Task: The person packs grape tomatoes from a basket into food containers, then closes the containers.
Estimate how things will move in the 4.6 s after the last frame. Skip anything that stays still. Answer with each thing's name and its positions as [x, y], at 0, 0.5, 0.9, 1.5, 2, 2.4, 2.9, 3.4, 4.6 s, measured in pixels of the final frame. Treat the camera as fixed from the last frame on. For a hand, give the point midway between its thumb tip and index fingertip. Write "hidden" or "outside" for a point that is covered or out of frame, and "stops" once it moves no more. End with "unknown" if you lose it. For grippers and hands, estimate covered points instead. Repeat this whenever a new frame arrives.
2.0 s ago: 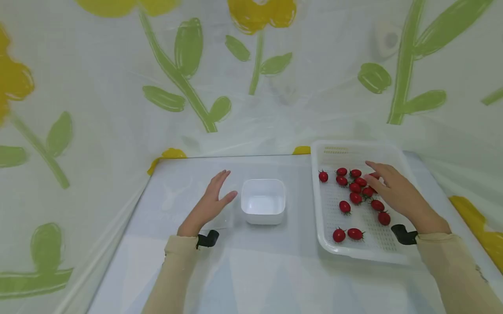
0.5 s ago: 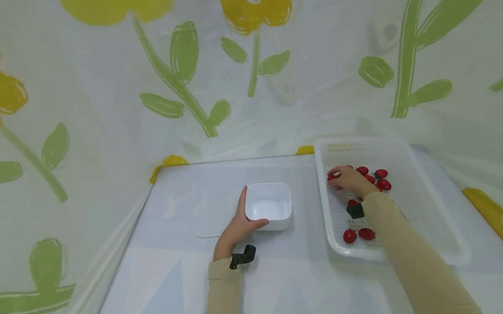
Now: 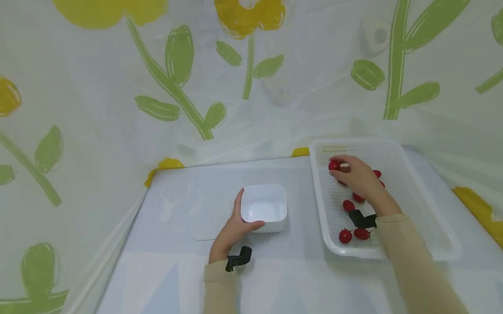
red grape tomato: [334, 166] [313, 180] [288, 192] [269, 205] [275, 205] [274, 206] [275, 224] stops
right hand: [329, 167] [310, 180] [285, 194] [265, 208] [271, 207] [270, 208] [271, 208] [270, 207] [310, 184]

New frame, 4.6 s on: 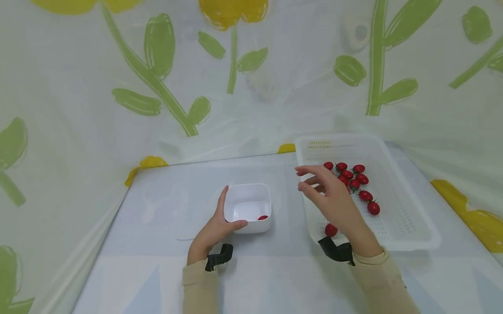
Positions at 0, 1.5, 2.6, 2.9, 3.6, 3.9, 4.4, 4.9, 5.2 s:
red grape tomato: [328, 175] [328, 175] [327, 181] [323, 177] [324, 167] [322, 167] [312, 168] [302, 172] [291, 178]
right hand: [296, 178] [331, 170] [323, 188] [319, 183] [320, 169] [315, 169] [307, 166] [301, 168] [290, 175]

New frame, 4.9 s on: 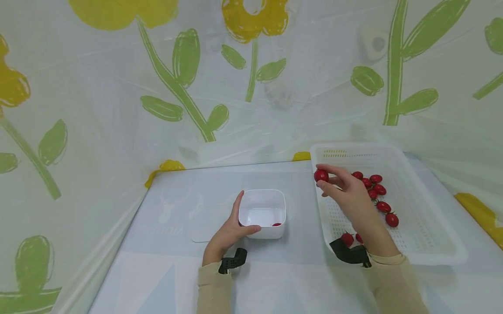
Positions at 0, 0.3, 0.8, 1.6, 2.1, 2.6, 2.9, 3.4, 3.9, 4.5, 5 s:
red grape tomato: [321, 176] [310, 181] [300, 186] [285, 192] [276, 200] [277, 203] [277, 205] [258, 210] stops
right hand: [318, 173] [307, 180] [296, 185] [279, 193] [270, 202] [271, 206] [270, 207] [270, 208] [272, 204] [271, 201] [291, 189]

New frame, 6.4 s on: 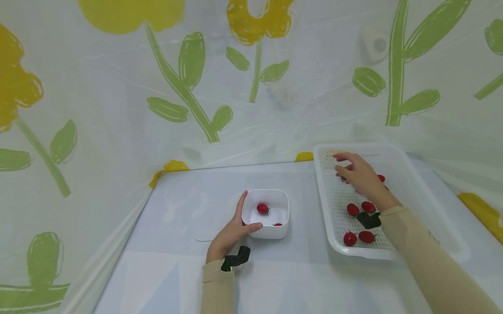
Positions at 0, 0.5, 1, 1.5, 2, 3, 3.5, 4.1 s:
red grape tomato: [346, 175] [346, 175] [346, 175] [343, 180] [342, 181] [330, 166] [325, 170] [316, 179]
right hand: [333, 161] [340, 167] [342, 172] [338, 185] [338, 187] [324, 168] [319, 172] [312, 179]

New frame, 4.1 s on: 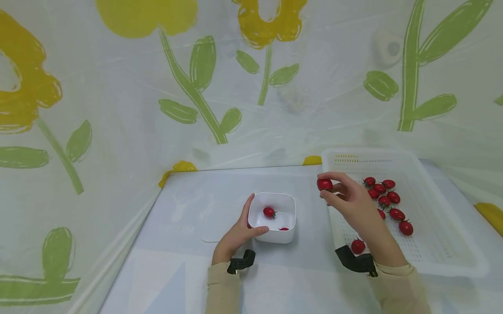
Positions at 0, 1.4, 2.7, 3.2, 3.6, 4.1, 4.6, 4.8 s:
red grape tomato: [325, 184] [298, 196] [286, 210] [286, 210] [288, 225] stops
right hand: [320, 184] [292, 197] [279, 212] [280, 212] [281, 210] [280, 208] [288, 202] [291, 201]

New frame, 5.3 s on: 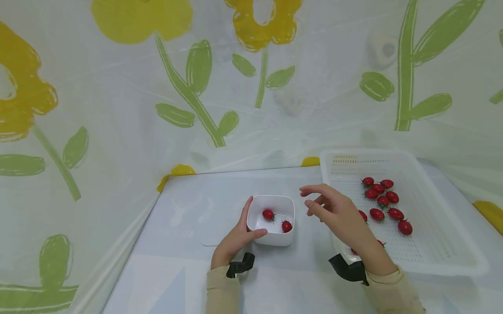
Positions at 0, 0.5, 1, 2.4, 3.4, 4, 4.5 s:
red grape tomato: [371, 194] [371, 194] [371, 194] [371, 194] [368, 197] [366, 188] [359, 180]
right hand: [302, 198] [325, 191] [348, 186] [366, 195] [363, 204] [361, 191] [354, 182]

